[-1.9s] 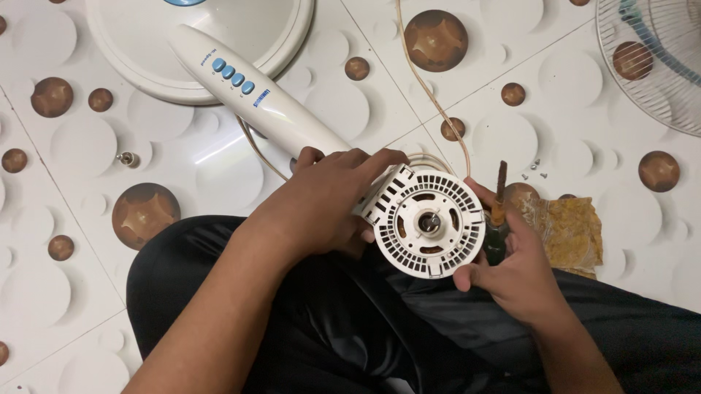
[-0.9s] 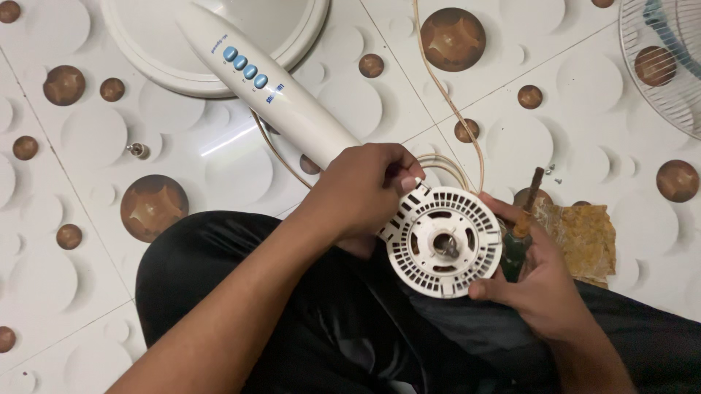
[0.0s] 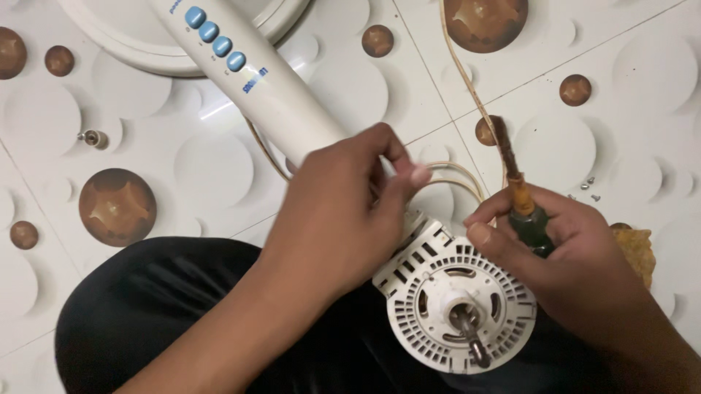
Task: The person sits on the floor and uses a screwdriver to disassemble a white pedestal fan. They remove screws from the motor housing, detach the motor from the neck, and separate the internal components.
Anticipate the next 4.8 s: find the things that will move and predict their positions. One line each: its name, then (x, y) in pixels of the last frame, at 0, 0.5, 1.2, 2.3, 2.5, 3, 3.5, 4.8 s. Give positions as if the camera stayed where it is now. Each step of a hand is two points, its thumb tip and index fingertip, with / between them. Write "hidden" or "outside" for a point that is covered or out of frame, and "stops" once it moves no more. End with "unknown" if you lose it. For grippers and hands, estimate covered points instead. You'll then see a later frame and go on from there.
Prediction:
white fan motor and neck assembly: (345, 170) (350, 169) (350, 175) (352, 176) (350, 175) (365, 170) (374, 172) (371, 200)
green and orange screwdriver: (522, 199) (518, 197) (499, 186) (520, 184) (502, 184) (495, 166) (491, 170) (475, 190)
left hand: (417, 170)/(405, 172) (431, 204)/(430, 199) (434, 221)/(435, 220) (427, 219)/(431, 233) (425, 215)/(428, 230) (430, 229)/(444, 207) (432, 241)/(449, 200) (342, 233)/(381, 178)
right hand: (472, 235)/(479, 232) (476, 235)/(477, 232) (457, 226)/(460, 242) (474, 239)/(470, 239) (474, 223)/(458, 225) (486, 206)/(477, 193) (507, 198)/(490, 190) (484, 224)/(471, 199)

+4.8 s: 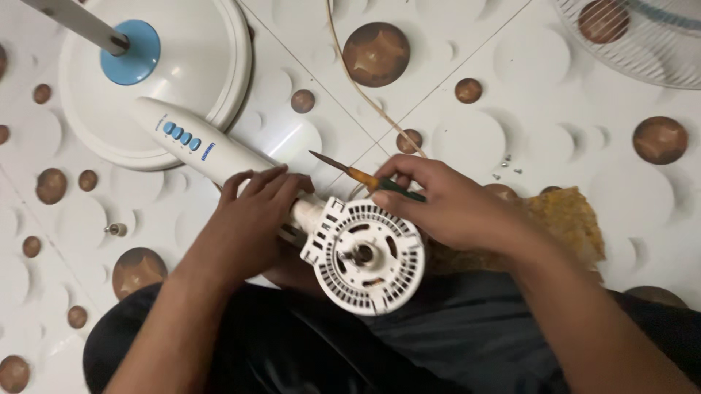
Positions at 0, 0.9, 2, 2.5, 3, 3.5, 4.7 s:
white fan motor and neck assembly: (298, 206) (316, 217) (319, 277) (352, 277) (374, 291) (378, 304) (336, 337)
green and orange screwdriver: (367, 180) (433, 131) hidden hidden (428, 132) (420, 98) (471, 150)
left hand: (292, 240)/(309, 190) (283, 237)/(307, 210) (250, 381)/(302, 318) (300, 345)/(336, 324) outside/(357, 362) outside outside/(288, 357)
right hand: (373, 201)/(374, 189) (426, 144)/(423, 155) (413, 177)/(390, 196) (440, 185)/(405, 193) (452, 190)/(407, 187) (452, 198)/(408, 185) (467, 229)/(427, 188)

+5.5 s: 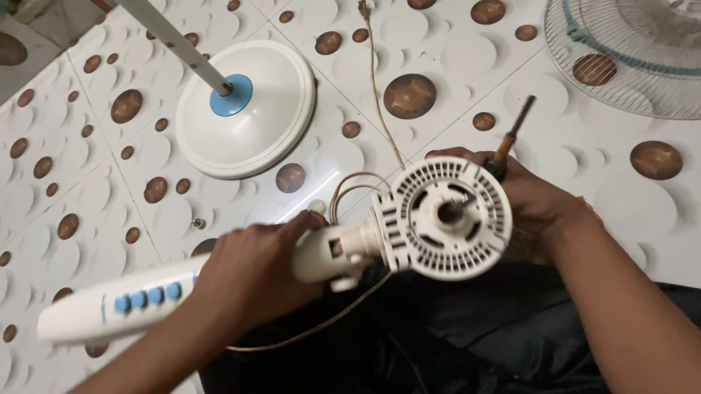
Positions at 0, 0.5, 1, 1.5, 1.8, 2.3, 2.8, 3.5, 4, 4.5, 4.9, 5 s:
white fan motor and neck assembly: (340, 247) (388, 190) (397, 196) (404, 191) (401, 195) (400, 194) (407, 195) stops
green and orange screwdriver: (505, 148) (565, 126) (552, 135) (522, 141) (506, 147) (509, 146) stops
white knob bolt: (345, 283) (345, 283) (345, 283) (345, 283) (345, 283) (345, 283) (403, 189) stops
left hand: (324, 283)/(323, 228) (376, 223)/(373, 176) (392, 225)/(387, 190) (387, 214)/(387, 194) (388, 220)/(384, 194) (388, 214)/(379, 176) (387, 200)/(394, 184) (413, 196)/(375, 214) (411, 208)/(389, 189) (405, 195)/(397, 179) (411, 195)/(384, 189) (407, 203)/(394, 177)
right hand: (464, 189)/(469, 183) (522, 167)/(523, 161) (532, 141)/(525, 168) (480, 183)/(496, 158) (468, 188)/(491, 173) (466, 184)/(494, 166) (468, 186)/(515, 162) (469, 184)/(508, 159) (471, 182)/(505, 159) stops

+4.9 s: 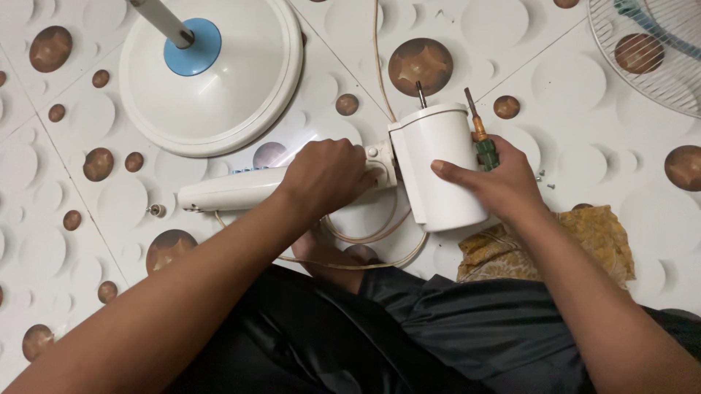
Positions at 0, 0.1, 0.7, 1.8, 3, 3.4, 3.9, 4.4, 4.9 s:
white fan motor and neck assembly: (370, 175) (372, 175) (372, 174) (371, 168) (356, 174) (354, 175) (350, 170) (346, 175) (346, 174)
green and orange screwdriver: (480, 130) (481, 130) (482, 128) (483, 126) (488, 125) (487, 125) (440, 148) (372, 158) (362, 163)
white knob bolt: (365, 172) (367, 172) (368, 171) (360, 161) (311, 120) (317, 133) stops
left hand: (374, 178)/(346, 170) (370, 186)/(357, 157) (373, 181)/(348, 175) (367, 179)/(357, 170) (332, 138)/(322, 114) (335, 143)/(326, 117) (335, 196)/(341, 151) stops
right hand: (434, 169)/(469, 147) (435, 169)/(469, 147) (437, 167)/(467, 145) (437, 165)/(472, 143) (442, 165)/(479, 143) (444, 164)/(477, 146) (443, 171)/(455, 149) (375, 157)/(395, 145) (363, 169)/(377, 151)

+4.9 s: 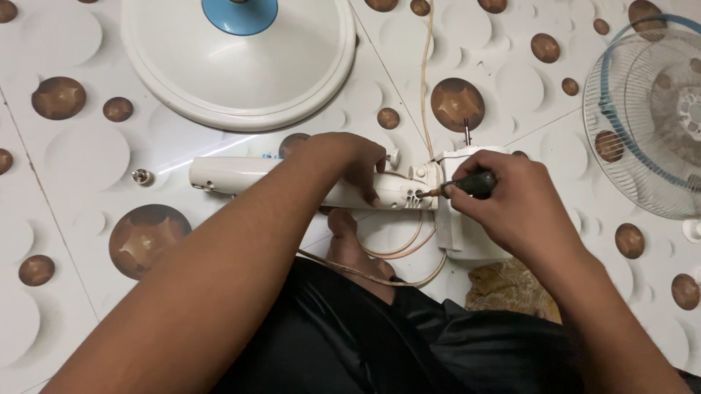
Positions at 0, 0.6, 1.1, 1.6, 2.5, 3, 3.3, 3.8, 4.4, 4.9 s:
white fan motor and neck assembly: (386, 192) (389, 193) (391, 191) (396, 187) (402, 187) (405, 183) (403, 181) (398, 184) (403, 195) (399, 193)
green and orange screwdriver: (447, 189) (454, 184) (449, 180) (487, 167) (490, 219) (490, 210) (483, 203) (473, 193) (428, 189) (425, 184)
left hand: (372, 209)/(376, 172) (372, 210)/(380, 172) (375, 211)/(382, 172) (375, 209)/(384, 173) (375, 198)/(379, 173) (372, 176)/(382, 175) (368, 176)/(379, 174) (371, 199)/(374, 186) (379, 220)/(385, 198) (378, 218)/(393, 197)
right hand: (452, 195)/(462, 182) (446, 191)/(455, 180) (447, 187)/(453, 174) (497, 156)/(509, 147) (522, 228)/(519, 210) (515, 211)/(511, 192) (505, 216)/(505, 191) (488, 204)/(481, 189) (427, 191)/(467, 200) (430, 197)/(435, 189)

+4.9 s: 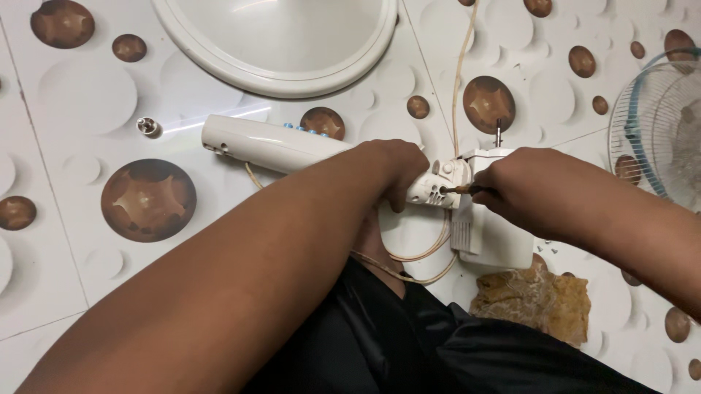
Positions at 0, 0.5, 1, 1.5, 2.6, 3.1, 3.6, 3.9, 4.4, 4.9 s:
white fan motor and neck assembly: (416, 188) (418, 189) (422, 191) (402, 200) (401, 201) (407, 199) (405, 197) (405, 197) hidden hidden
green and orange screwdriver: (466, 189) (456, 190) (462, 192) (459, 194) (478, 187) (476, 188) (488, 184) (490, 188) stops
left hand: (391, 211)/(407, 191) (393, 213)/(408, 192) (403, 217)/(423, 193) (419, 223)/(429, 171) (419, 219)/(426, 157) (422, 218)/(425, 153) stops
right hand: (471, 205)/(472, 196) (498, 183)/(465, 185) (482, 193)/(492, 184) (481, 198)/(469, 191) (473, 202)/(491, 164) (487, 202)/(502, 165) (494, 178)/(524, 155) (496, 188)/(521, 161) (502, 189)/(537, 156) (506, 190)/(546, 156)

